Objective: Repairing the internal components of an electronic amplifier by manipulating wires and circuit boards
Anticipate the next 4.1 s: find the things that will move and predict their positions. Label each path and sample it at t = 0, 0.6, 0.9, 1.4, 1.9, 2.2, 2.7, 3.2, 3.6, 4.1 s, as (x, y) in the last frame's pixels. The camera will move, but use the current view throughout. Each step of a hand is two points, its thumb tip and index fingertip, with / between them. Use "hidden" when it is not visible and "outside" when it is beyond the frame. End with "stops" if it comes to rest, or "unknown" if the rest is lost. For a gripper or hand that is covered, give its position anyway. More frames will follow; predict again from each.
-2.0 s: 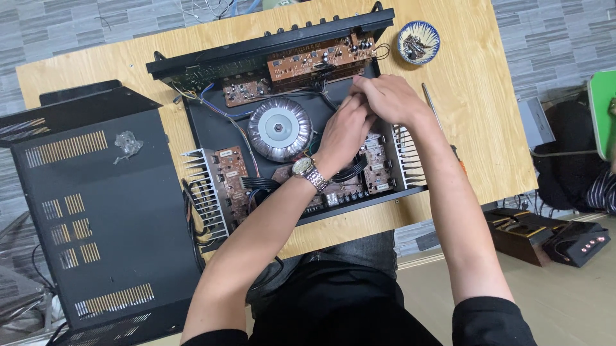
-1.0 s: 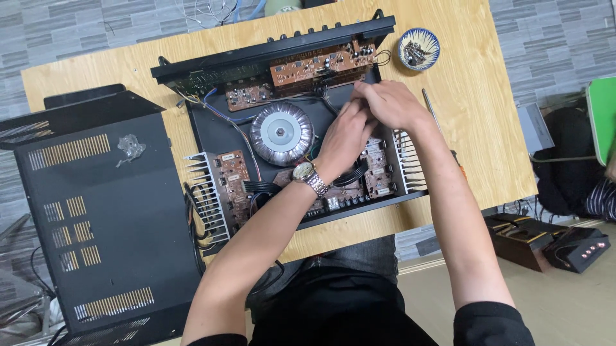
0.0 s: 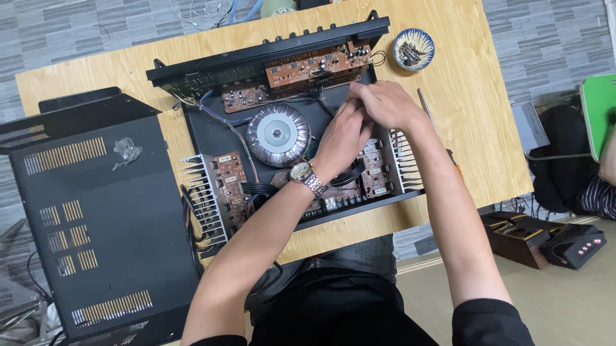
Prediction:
right hand: (345, 85)/(358, 113) (348, 85)/(362, 114) (348, 85)/(360, 113) (347, 84)/(359, 111) (348, 83)/(360, 111) (345, 86)/(356, 114) (349, 92)/(359, 113) (355, 96)/(373, 115) (352, 97)/(376, 119) (353, 100)/(377, 118)

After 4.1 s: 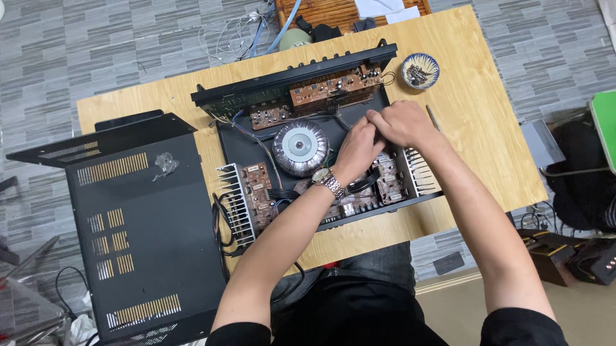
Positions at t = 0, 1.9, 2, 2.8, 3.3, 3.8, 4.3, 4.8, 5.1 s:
small screw: hidden hidden hidden (133, 208) (383, 154) (388, 152) (386, 151) hidden hidden
left hand: (385, 138)/(378, 129) (142, 293)/(113, 290) (150, 291)/(123, 290) (149, 228)/(144, 231) (382, 161)/(382, 158) (392, 159)/(390, 155) (395, 157)/(384, 156) (393, 158)/(387, 151) (393, 157)/(390, 139)

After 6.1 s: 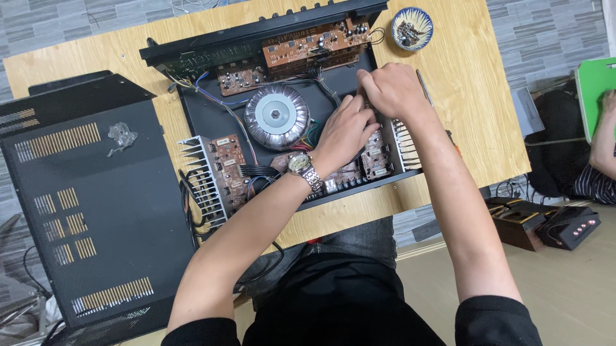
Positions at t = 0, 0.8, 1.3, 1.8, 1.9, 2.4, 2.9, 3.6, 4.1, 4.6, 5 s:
right hand: (360, 71)/(381, 94) (353, 74)/(374, 98) (353, 74)/(376, 97) (352, 73)/(375, 98) (353, 73)/(375, 98) (353, 74)/(375, 98) (353, 74)/(373, 97) (354, 74)/(376, 97) (362, 70)/(368, 98) stops

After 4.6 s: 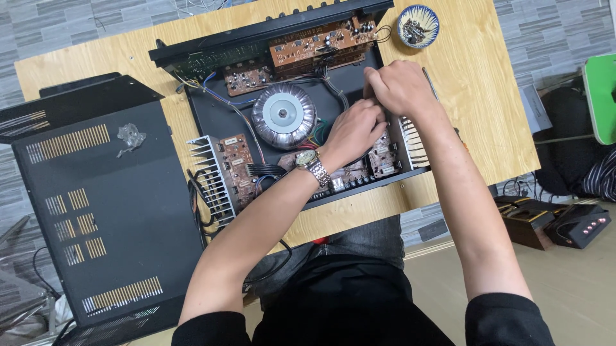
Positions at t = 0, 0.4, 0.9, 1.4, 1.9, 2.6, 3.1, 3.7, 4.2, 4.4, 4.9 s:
right hand: (368, 68)/(369, 100) (367, 68)/(370, 96) (367, 69)/(388, 95) (367, 69)/(369, 100) (368, 69)/(369, 98) (368, 69)/(368, 99) (367, 69)/(377, 97) stops

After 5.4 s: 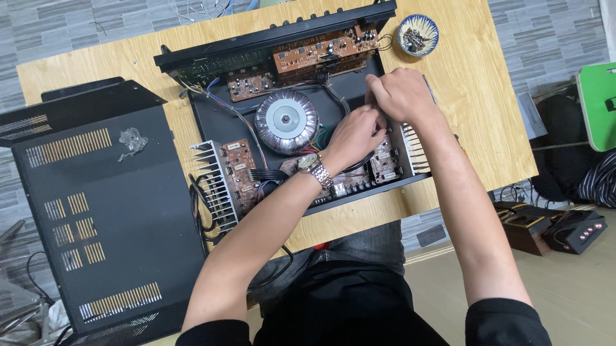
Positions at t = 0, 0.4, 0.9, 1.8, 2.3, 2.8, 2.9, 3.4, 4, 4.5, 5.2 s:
small screw: hidden hidden hidden hidden (114, 165) (389, 142) (393, 137) hidden hidden hidden hidden
left hand: (385, 131)/(380, 130) (381, 129)/(379, 133) (386, 128)/(378, 127) (91, 224)/(79, 227) (126, 179)/(126, 181) (378, 162)/(379, 156) (375, 159)/(383, 150) (377, 155)/(385, 145) (385, 156)/(385, 144) (390, 156)/(385, 147) (391, 159)/(381, 146)
right hand: (362, 78)/(382, 102) (369, 75)/(369, 105) unknown

